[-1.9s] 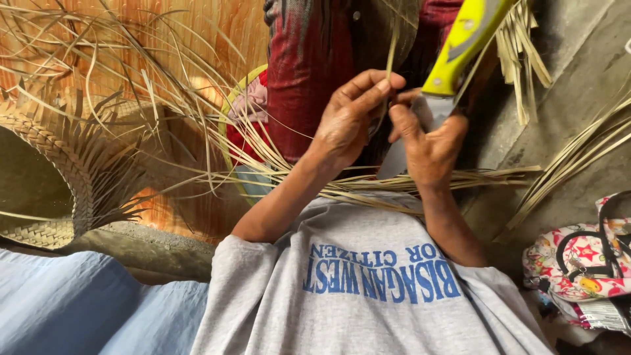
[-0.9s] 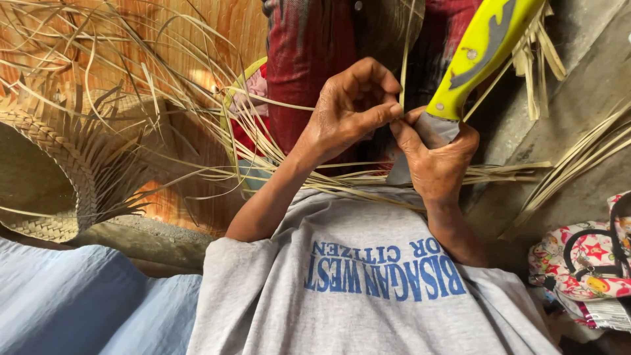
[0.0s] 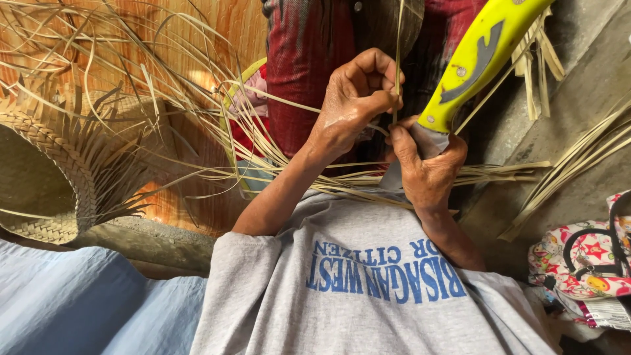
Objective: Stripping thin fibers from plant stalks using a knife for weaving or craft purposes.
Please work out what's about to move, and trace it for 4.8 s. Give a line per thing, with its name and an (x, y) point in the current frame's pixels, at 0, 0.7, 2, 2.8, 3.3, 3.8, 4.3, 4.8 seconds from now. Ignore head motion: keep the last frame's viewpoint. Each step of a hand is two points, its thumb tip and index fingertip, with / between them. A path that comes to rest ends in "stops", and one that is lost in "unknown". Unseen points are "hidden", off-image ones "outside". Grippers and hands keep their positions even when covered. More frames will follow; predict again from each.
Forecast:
knife with yellow handle: (452, 94) (464, 92) (481, 93) (550, 54) (582, 38) (496, 72) (480, 72) (446, 94)
long thin dried leaf strip: (397, 84) (410, 84) (392, 68) (442, 94) (432, 99) (413, 107) (405, 100) (393, 96)
left hand: (398, 98)/(397, 83) (412, 100)/(415, 70) (402, 27)/(407, 35) (418, 112)/(416, 115) (382, 135)/(378, 135) (395, 123)/(393, 131) (390, 122)/(395, 126) (388, 92)/(397, 94)
right hand: (395, 133)/(405, 127) (407, 123)/(415, 120) (431, 123)/(425, 119) (485, 58)/(496, 48) (527, 35)/(560, 12) (432, 89)/(441, 80) (433, 91)/(427, 98) (394, 121)/(399, 125)

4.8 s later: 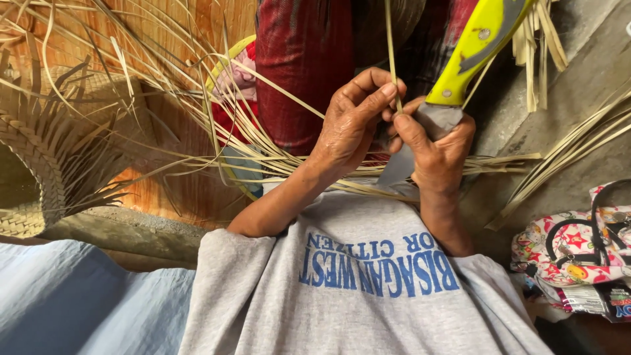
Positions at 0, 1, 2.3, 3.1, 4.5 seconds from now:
knife with yellow handle: (452, 87) (438, 92) (430, 96) (433, 91) (437, 99)
long thin dried leaf strip: (395, 87) (390, 93) (385, 97) (391, 93) (396, 84)
left hand: (390, 83)/(399, 85) (385, 98)/(387, 97) (383, 96)/(385, 99) (392, 83)/(394, 83) (408, 36)/(414, 38)
right hand: (396, 114)/(401, 118) (397, 132)/(419, 113) (383, 141)/(392, 131) (382, 137)/(390, 131) (380, 145)/(386, 143)

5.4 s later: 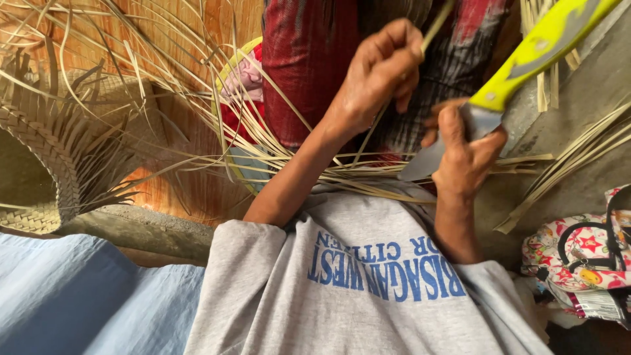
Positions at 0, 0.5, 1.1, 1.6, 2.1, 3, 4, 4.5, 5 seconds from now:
knife with yellow handle: (496, 94) (515, 72) (557, 74) (540, 95) (548, 93) (342, 75) (398, 23) (443, 12) outside
long thin dried leaf strip: (399, 84) (438, 98) (435, 107) (443, 102) (390, 88) (350, 110) (346, 114) (347, 95) (322, 81)
left hand: (418, 54)/(418, 57) (430, 102)/(426, 111) (397, 135)/(393, 138) (380, 132)/(378, 133) (366, 111)/(363, 115) (350, 124)/(350, 112) (318, 163)/(316, 173) (248, 204)/(249, 224) (279, 139)/(291, 156)
right hand: (447, 111)/(452, 105) (452, 89)/(457, 86) (499, 70)/(507, 67) (600, 42)/(591, 42) (593, 43)/(566, 53) (343, 95)/(354, 97) (365, 33)/(387, 39) unknown

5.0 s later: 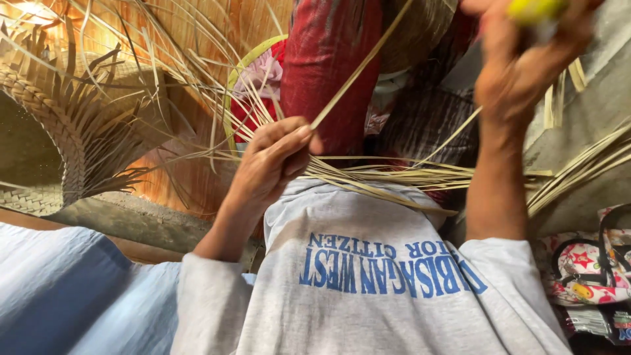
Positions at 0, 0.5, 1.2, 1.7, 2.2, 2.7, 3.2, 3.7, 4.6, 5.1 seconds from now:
knife with yellow handle: (527, 15) (322, 172) (383, 109) outside (473, 18) (470, 42) (502, 59) (476, 67) (377, 0) hidden
long thin dried leaf strip: (350, 81) (417, 59) (328, 134) (351, 115) (365, 115) (380, 116) (419, 109) (401, 98) (269, 103) (124, 153)
left hand: (304, 133)/(313, 150) (310, 136)/(315, 136) (311, 153)/(311, 168) (278, 216)/(277, 237) (248, 207)/(247, 167) (370, 72)/(383, 93) (409, 146)/(401, 152) (382, 98)/(404, 110) (206, 205)/(208, 226) outside
right hand: (470, 40)/(450, 28) (310, 124)/(314, 118) (344, 58)/(355, 66) outside unknown

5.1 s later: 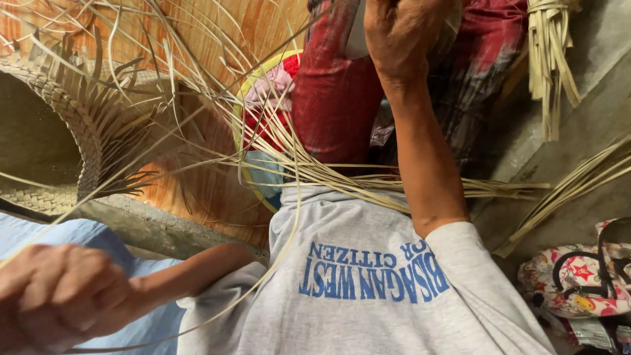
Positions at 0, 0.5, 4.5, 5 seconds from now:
knife with yellow handle: hidden hidden (433, 62) (406, 80)
long thin dried leaf strip: (158, 146) (296, 62) hidden hidden
left hand: outside/(0, 321) (191, 102)/(185, 88) unknown

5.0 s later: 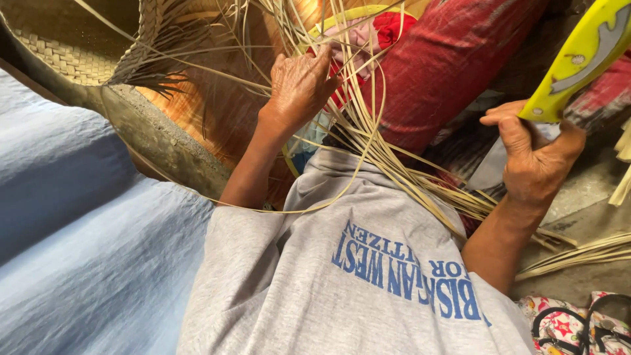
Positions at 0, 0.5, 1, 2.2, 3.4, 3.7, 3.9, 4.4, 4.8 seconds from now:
knife with yellow handle: (544, 104) (522, 104) (521, 108) (477, 107) outside (623, 145) (609, 143) (576, 138) (570, 182)
long pale dried leaf strip: hidden hidden hidden (307, 36) (459, 189) (476, 223) (479, 215) (474, 75) (513, 132)
left hand: (339, 77)/(329, 56) (315, 84)/(311, 88) (291, 36)/(291, 27) outside (429, 76)/(453, 51) (475, 112)/(488, 103) (460, 79)/(479, 65) (516, 140)/(550, 113) (456, 111)/(464, 105)
right hand: (505, 117)/(508, 115) (481, 126)/(480, 118) (476, 136)/(476, 130) (443, 145)/(428, 140) (622, 132)/(618, 131) outside (627, 148)/(607, 156) (529, 141)/(546, 151) (594, 140)/(585, 139)

